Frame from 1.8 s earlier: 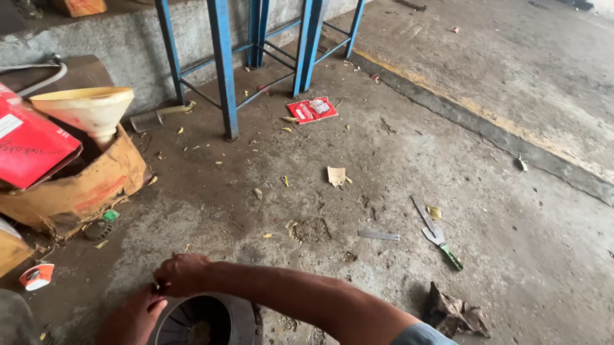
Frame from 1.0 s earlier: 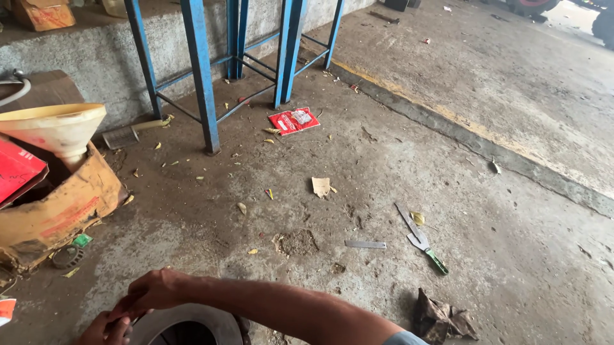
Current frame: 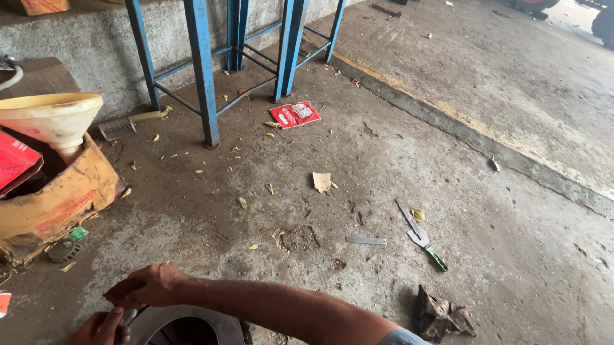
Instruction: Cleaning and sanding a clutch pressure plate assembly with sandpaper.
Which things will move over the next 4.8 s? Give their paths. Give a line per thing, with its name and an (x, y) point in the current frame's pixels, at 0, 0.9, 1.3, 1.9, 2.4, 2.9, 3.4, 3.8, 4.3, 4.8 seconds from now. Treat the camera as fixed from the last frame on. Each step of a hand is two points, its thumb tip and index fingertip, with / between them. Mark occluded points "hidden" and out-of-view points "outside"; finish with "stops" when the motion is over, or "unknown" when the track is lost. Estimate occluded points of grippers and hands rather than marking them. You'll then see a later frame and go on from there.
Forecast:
round metal clutch pressure plate: (182, 335) (182, 335) (182, 335) (182, 335) (159, 307) (154, 315) (153, 318) (154, 320) (153, 323) (160, 324)
small folded sandpaper piece: (119, 297) (124, 302) (120, 303) (160, 260) (184, 267) (138, 296) (132, 302) (146, 286) (160, 279) (159, 274)
left hand: (122, 314)/(116, 305) (117, 315)/(119, 309) (120, 319)/(121, 308) (141, 274)/(138, 268) (147, 291)/(132, 268) (151, 311)/(102, 278) (150, 316)/(96, 283) (154, 315)/(98, 282) (153, 318)/(101, 282) (151, 321)/(104, 290)
right hand: (126, 302)/(121, 288) (126, 304)/(116, 295) (122, 308)/(113, 302) (178, 252)/(163, 249) (186, 270)/(188, 270) (157, 289)/(138, 281) (148, 297)/(138, 303) (158, 292)/(147, 282) (180, 282)/(164, 276) (175, 286)/(159, 281)

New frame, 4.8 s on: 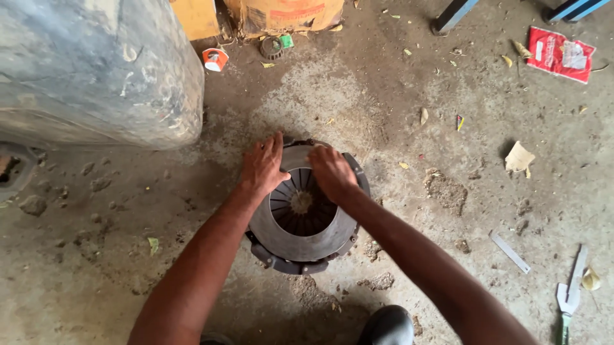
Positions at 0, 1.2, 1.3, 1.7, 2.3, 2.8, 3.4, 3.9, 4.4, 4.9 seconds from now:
small folded sandpaper piece: (315, 149) (345, 171) (340, 164) (343, 171) (344, 174) (350, 181) (345, 176) (324, 155) (323, 156) (336, 161)
left hand: (288, 179)/(277, 130) (296, 169)/(297, 134) (292, 165)/(296, 136) (297, 172)/(297, 140) (293, 170)/(298, 139) (291, 160)/(298, 136) (291, 163)/(297, 136) (290, 164)/(298, 139) (293, 165)/(304, 139) (281, 163)/(283, 123)
right hand: (318, 169)/(311, 154) (344, 188)/(333, 171) (332, 178)/(329, 162) (346, 188)/(334, 170) (347, 190)/(335, 175) (355, 198)/(344, 179) (350, 193)/(337, 176) (323, 175)/(314, 152) (326, 178)/(315, 155) (340, 179)/(325, 163)

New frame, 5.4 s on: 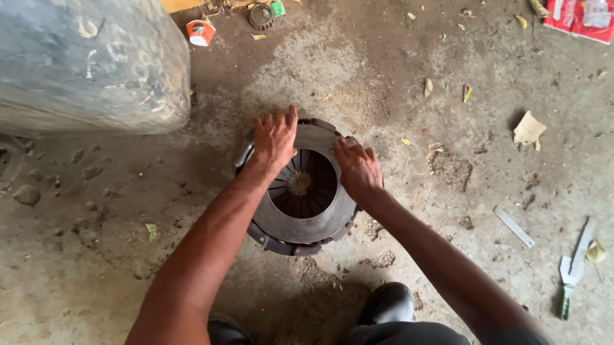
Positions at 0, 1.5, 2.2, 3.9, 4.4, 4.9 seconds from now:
round metal clutch pressure plate: (302, 185) (305, 184) (305, 182) (351, 146) (321, 172) (310, 175)
small folded sandpaper piece: (346, 143) (358, 194) (351, 159) hidden (375, 177) (357, 181)
left hand: (295, 152)/(292, 102) (297, 152)/(295, 108) (309, 156)/(317, 113) (341, 126)/(349, 111) (342, 129)/(352, 112) (328, 131)/(337, 110)
right hand: (348, 163)/(335, 141) (371, 220)/(350, 197) (358, 194)/(343, 162) (378, 187)/(386, 157) (362, 210)/(356, 173) (358, 217)/(347, 180)

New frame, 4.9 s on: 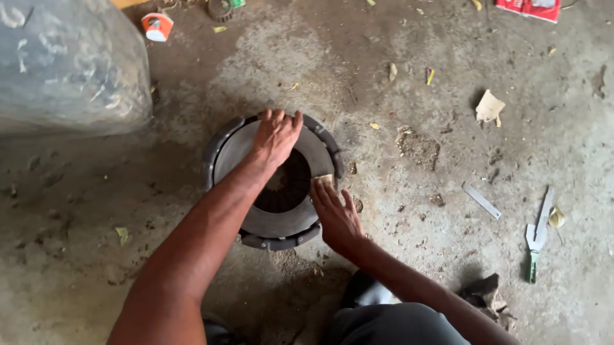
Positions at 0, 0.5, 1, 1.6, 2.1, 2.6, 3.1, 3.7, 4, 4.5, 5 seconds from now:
round metal clutch pressure plate: (274, 180) (276, 183) (278, 186) (280, 189) (284, 188) (288, 185) (293, 185) (290, 183) (291, 180) (294, 179) (284, 177)
small folded sandpaper piece: (323, 182) (324, 180) (323, 176) (334, 176) (341, 169) (336, 158) (317, 140) (320, 150) (331, 158) (339, 164) (325, 167)
left hand: (290, 133)/(297, 110) (283, 141)/(296, 110) (278, 142)/(294, 113) (282, 141)/(292, 115) (278, 148)/(283, 113) (278, 157)/(275, 115) (277, 159)/(261, 112) (273, 157)/(259, 112) (263, 154)/(256, 120) (266, 158)/(245, 113) (262, 147)/(257, 102)
right hand: (327, 219)/(312, 182) (336, 214)/(314, 181) (331, 208)/(313, 174) (317, 208)/(325, 174) (322, 203)/(331, 168) (321, 195)/(327, 161) (306, 180)/(307, 146) (313, 186)/(311, 152) (322, 191)/(321, 158) (332, 195)/(329, 165) (323, 197)/(317, 168)

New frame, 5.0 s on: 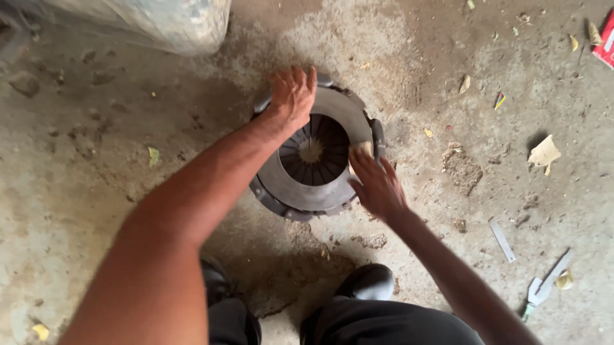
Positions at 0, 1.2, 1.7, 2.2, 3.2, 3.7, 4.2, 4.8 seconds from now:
small folded sandpaper piece: (361, 150) (371, 147) (368, 139) (368, 131) (363, 136) (357, 144) (369, 131) (371, 127)
left hand: (302, 112)/(313, 65) (309, 98)/(319, 65) (299, 102)/(314, 66) (301, 107)/(313, 67) (304, 116)/(312, 68) (300, 99)/(307, 66) (301, 101)/(308, 69) (337, 124)/(355, 96)
right hand: (349, 180)/(352, 150) (367, 188)/(359, 149) (368, 179)/(358, 143) (371, 172)/(359, 130) (371, 175)/(355, 138) (367, 182)/(348, 147) (373, 170)/(361, 131) (370, 165)/(363, 128)

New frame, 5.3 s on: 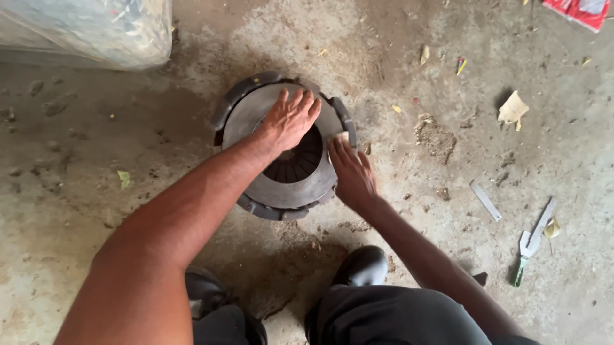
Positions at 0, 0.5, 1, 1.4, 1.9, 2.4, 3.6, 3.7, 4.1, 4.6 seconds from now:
round metal clutch pressure plate: (285, 147) (290, 153) (282, 155) (286, 152) (282, 155) (285, 156) (293, 165) stops
small folded sandpaper piece: (340, 140) (338, 144) (337, 114) (335, 149) (337, 131) (337, 135) (335, 132) (338, 139) (331, 114) (328, 106)
left hand: (302, 123)/(319, 98) (299, 119)/(319, 93) (302, 120)/(325, 93) (301, 120)/(323, 93) (318, 112)/(333, 91) (304, 124)/(323, 86) (297, 131)/(313, 80) stops
right hand: (347, 178)/(332, 141) (342, 184)/(330, 148) (341, 154)/(328, 114) (343, 186)/(328, 152) (341, 175)/(329, 135) (342, 174)/(329, 139) (328, 167)/(327, 135) (326, 170)/(332, 137) (333, 139)/(322, 117) (322, 130)/(318, 112)

